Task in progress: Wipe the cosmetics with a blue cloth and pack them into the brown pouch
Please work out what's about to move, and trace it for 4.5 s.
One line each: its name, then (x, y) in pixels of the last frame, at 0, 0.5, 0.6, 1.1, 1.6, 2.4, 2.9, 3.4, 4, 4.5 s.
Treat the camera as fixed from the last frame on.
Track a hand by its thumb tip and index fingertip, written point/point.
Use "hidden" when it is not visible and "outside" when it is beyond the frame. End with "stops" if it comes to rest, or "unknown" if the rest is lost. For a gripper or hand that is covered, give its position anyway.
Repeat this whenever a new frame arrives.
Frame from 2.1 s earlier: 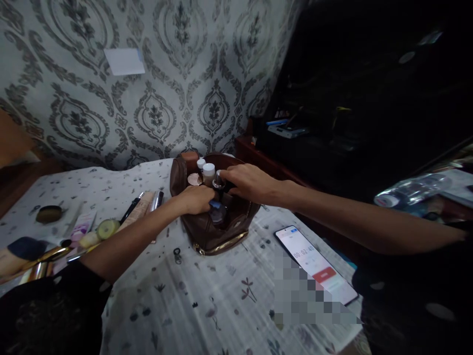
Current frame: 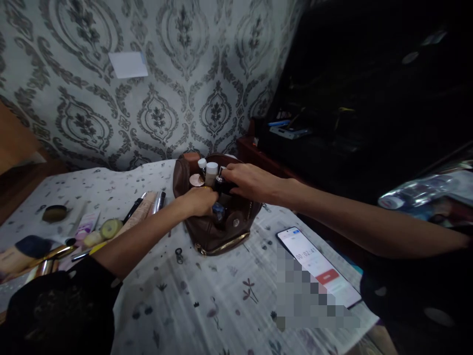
blue cloth: (217, 208) (199, 177) (181, 189) (155, 294) (113, 273) (17, 275) (25, 271) (36, 264) (101, 264) (116, 279)
gold square compact case: hidden (8, 299) (8, 299) (8, 299) (8, 299) (8, 299) (33, 292) (67, 283) (136, 271) (147, 265)
left hand: (214, 216)/(212, 204) (206, 172)/(201, 174) (188, 183)/(185, 186) (147, 298)/(157, 290) (102, 282)/(117, 264) (23, 269)/outside unknown
right hand: (233, 190)/(225, 184) (230, 182)/(234, 188) (232, 192)/(243, 203) (186, 287)/(185, 299) (140, 285)/(132, 278) (141, 288)/(130, 294) (141, 289)/(131, 291) (120, 305)/(127, 270) (142, 268)/(158, 247) (132, 290)/(150, 240)

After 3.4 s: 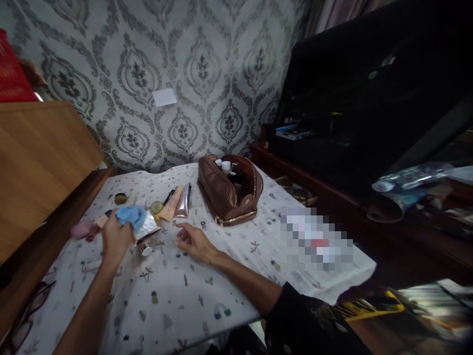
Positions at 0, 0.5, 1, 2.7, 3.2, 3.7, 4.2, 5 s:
blue cloth: (131, 215) (162, 218) (171, 228) hidden (165, 229) (169, 230) (179, 238) (174, 233)
gold square compact case: (146, 227) (182, 223) (187, 223) (186, 228) (184, 230) (187, 231) (193, 228) (188, 230)
left hand: (130, 222)/(130, 216) (168, 213)/(166, 214) (177, 222)/(174, 221) unknown
right hand: (173, 244)/(174, 229) (187, 220)/(192, 216) (181, 234)/(187, 212) (177, 247)/(180, 217) (179, 249)/(176, 218) (178, 243)/(176, 222) (188, 224)/(183, 223) (186, 244)/(179, 216)

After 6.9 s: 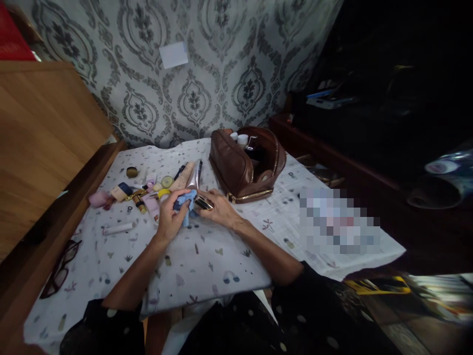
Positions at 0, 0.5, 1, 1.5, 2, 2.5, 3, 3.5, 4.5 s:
gold square compact case: (202, 202) (198, 202) (199, 202) (199, 201) (199, 203) (206, 205) (201, 200) (200, 202) (209, 210)
left hand: (189, 200)/(191, 192) (184, 198)/(185, 190) (180, 198)/(184, 191) (188, 197)/(186, 191) (185, 199)/(189, 193) (200, 210)/(209, 201) (189, 200)/(192, 192) (188, 199)/(191, 192) (203, 212)/(210, 204)
right hand: (197, 211)/(193, 192) (199, 213)/(194, 192) (198, 207)/(193, 195) (203, 207)/(195, 197) (196, 207)/(195, 203) (202, 210)/(199, 206) (200, 203)/(197, 198) (200, 210)/(200, 206) (205, 211)/(201, 209)

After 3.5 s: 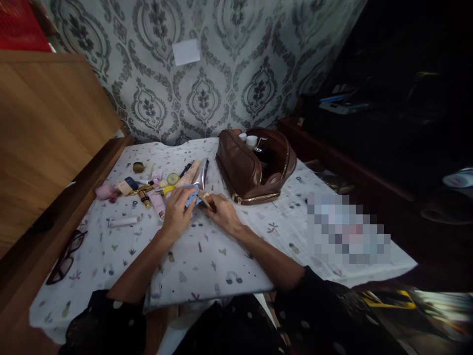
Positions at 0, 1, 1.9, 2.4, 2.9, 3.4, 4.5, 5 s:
blue cloth: (193, 197) (198, 196) (200, 197) (195, 196) (193, 200) (201, 197) (187, 200) (198, 207)
gold square compact case: (206, 201) (214, 209) (214, 204) (208, 201) (207, 196) (209, 192) (205, 198) (211, 187)
left hand: (195, 196)/(198, 190) (210, 210)/(217, 204) (209, 210)/(216, 203) (197, 199)/(200, 192) (195, 198)/(198, 193) (209, 212)/(217, 206) (191, 194)/(190, 187) (199, 198)/(196, 192)
right hand: (206, 209)/(206, 205) (210, 210)/(206, 208) (210, 206)/(206, 202) (202, 208)/(204, 203) (210, 191)/(213, 193) (219, 183)/(208, 183) (207, 195)/(208, 188) (213, 192)/(217, 190)

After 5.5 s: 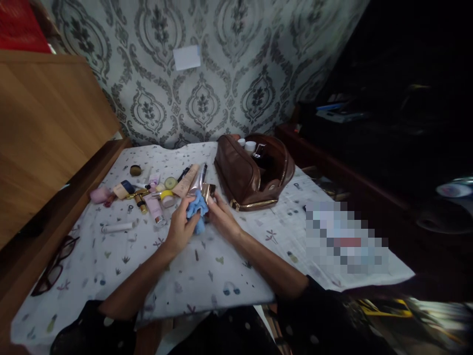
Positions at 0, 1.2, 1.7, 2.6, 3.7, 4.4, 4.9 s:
blue cloth: (197, 207) (252, 160) (253, 166) (246, 166) (239, 171) stops
gold square compact case: (208, 196) hidden (274, 157) hidden (272, 168) (272, 170) (275, 167)
brown leather pouch: (254, 173) (254, 173) (252, 163) (250, 161) (253, 175) (257, 171) (258, 171)
left hand: (198, 212)/(197, 201) (248, 164)/(261, 153) (264, 193)/(265, 191) (258, 186)/(262, 182) (264, 169)/(266, 166) stops

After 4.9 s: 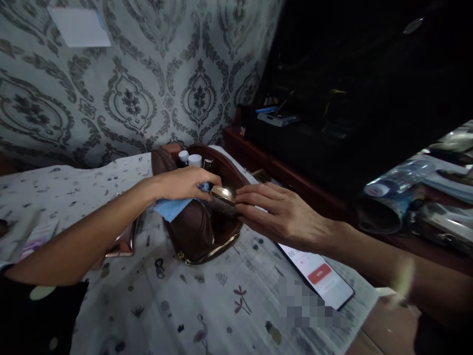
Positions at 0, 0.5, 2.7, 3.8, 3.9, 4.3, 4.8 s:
blue cloth: (172, 207) (167, 213) (163, 203) (162, 189) (163, 188) (159, 191) (163, 204)
gold square compact case: (224, 197) (223, 212) (225, 207) (224, 209) stops
left hand: (215, 199)/(216, 197) (219, 203)/(209, 198) (197, 183)/(195, 188) (210, 181)/(212, 175) (211, 181)/(213, 174) (209, 186)/(210, 175) (205, 185)/(205, 175)
right hand: (243, 215)/(235, 213) (241, 213)/(237, 216) (243, 231)/(246, 237) (246, 244)/(246, 244) (245, 242)/(245, 242) (238, 239)/(243, 242) (239, 239)/(244, 244)

